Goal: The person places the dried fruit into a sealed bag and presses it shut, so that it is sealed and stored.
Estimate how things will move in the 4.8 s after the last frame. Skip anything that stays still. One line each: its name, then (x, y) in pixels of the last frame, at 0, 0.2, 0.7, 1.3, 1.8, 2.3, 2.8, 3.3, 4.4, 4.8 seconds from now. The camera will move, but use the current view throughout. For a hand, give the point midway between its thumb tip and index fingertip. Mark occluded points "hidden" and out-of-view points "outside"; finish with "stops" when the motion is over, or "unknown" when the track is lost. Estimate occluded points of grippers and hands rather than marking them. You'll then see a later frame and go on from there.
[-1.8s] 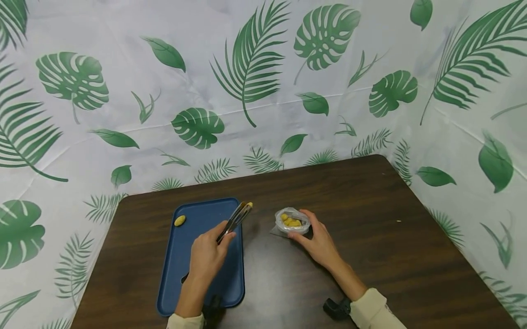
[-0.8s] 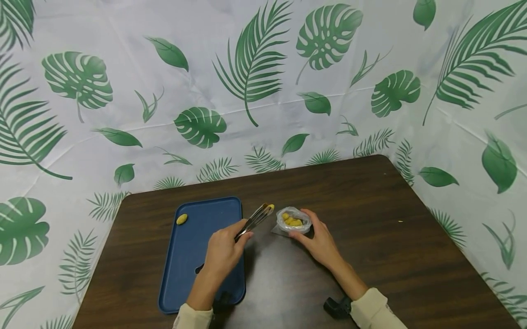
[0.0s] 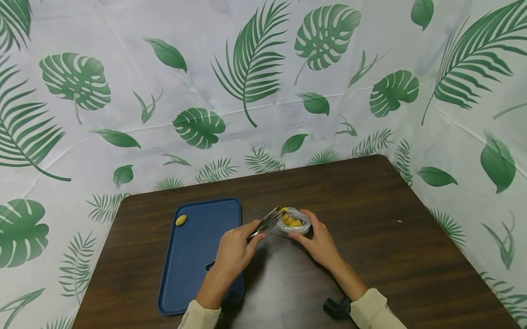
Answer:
metal tongs: (249, 237) (251, 237) (258, 236) (263, 234) (263, 231) (245, 231) (236, 230) (230, 230) (214, 234) (205, 237)
yellow dried fruit: (284, 210) (287, 211) (294, 210) (299, 211) (300, 221) stops
left hand: (267, 229) (270, 229) (276, 228) (281, 227) (278, 225) (262, 225) (253, 225) (245, 224) (227, 227) (218, 230)

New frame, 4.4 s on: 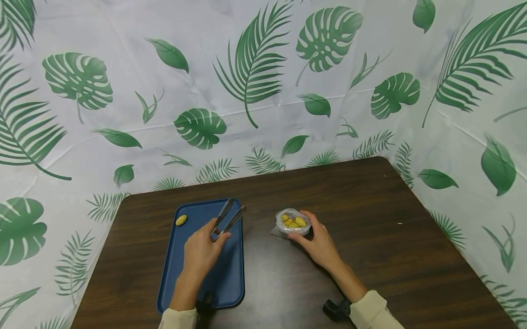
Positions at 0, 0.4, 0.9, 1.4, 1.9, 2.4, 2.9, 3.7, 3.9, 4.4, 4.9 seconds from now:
metal tongs: (214, 234) (205, 238) (197, 240) (190, 242) (183, 242) (174, 242) (167, 243) (163, 248) (164, 248) (165, 247) (167, 245)
left hand: (227, 228) (218, 230) (210, 233) (203, 233) (196, 234) (186, 234) (177, 233) (175, 236) (174, 236) (177, 235) (178, 232)

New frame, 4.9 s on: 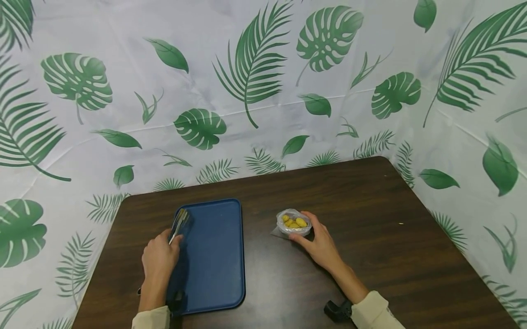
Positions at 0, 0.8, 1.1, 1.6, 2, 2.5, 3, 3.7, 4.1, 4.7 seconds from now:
metal tongs: (167, 246) (171, 243) (175, 242) (183, 239) (195, 238) (203, 238) (210, 238) (222, 239) (227, 239) (234, 235)
yellow dried fruit: (184, 214) (190, 208) (196, 206) (204, 202) (218, 204) (229, 206) (237, 205) (251, 209) (257, 210) (265, 208)
left hand: (178, 233) (183, 228) (188, 227) (197, 223) (209, 224) (219, 226) (227, 227) (239, 229) (243, 228) (250, 225)

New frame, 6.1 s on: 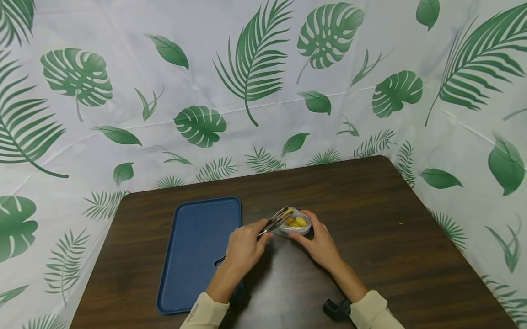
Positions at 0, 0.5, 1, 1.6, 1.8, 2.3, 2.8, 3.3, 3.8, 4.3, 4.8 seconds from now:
metal tongs: (257, 236) (253, 232) (242, 230) (231, 230) (229, 229) (222, 229) (214, 229) (205, 228) (195, 230) (180, 236) (165, 242)
left hand: (274, 227) (270, 224) (259, 222) (246, 222) (243, 222) (237, 222) (230, 224) (221, 221) (211, 222) (193, 227) (178, 231)

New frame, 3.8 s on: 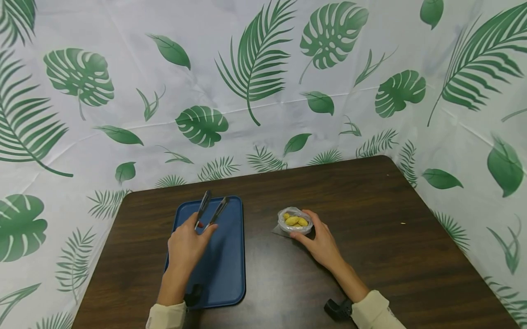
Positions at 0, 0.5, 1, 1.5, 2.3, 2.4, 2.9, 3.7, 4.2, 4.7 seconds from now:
metal tongs: (198, 230) (182, 236) (168, 241) (153, 247) (142, 258) (143, 259) (139, 260) stops
clear zip bag of dried fruit: (294, 222) (294, 222) (294, 222) (293, 222) (293, 222) (293, 222) (293, 222) (282, 232) (277, 233) (275, 232)
left hand: (213, 222) (196, 227) (180, 231) (163, 237) (151, 245) (150, 242) (220, 225) (269, 227) (267, 228) (263, 227)
right hand: (300, 222) (300, 222) (300, 222) (300, 221) (300, 221) (299, 222) (300, 222) (300, 224) (292, 237) (295, 233)

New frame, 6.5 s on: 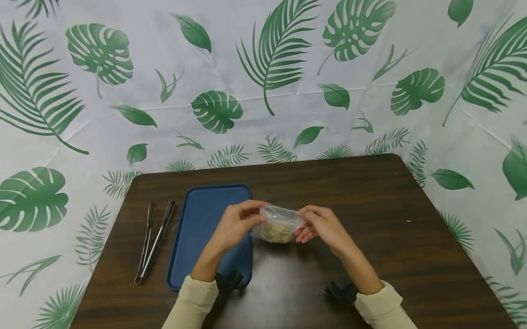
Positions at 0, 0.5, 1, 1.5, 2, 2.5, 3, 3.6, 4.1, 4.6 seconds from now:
clear zip bag of dried fruit: (278, 226) (278, 222) (283, 215) (283, 208) (279, 219) (286, 221) (288, 207) (286, 206) (280, 206) (282, 202)
left hand: (269, 210) (263, 204) (268, 201) (267, 191) (267, 192) (262, 194) (275, 224) (280, 225) (308, 234) (302, 232)
right hand: (299, 216) (299, 219) (303, 216) (297, 224) (295, 235) (305, 209) (312, 194) (313, 186) (302, 182) (306, 181)

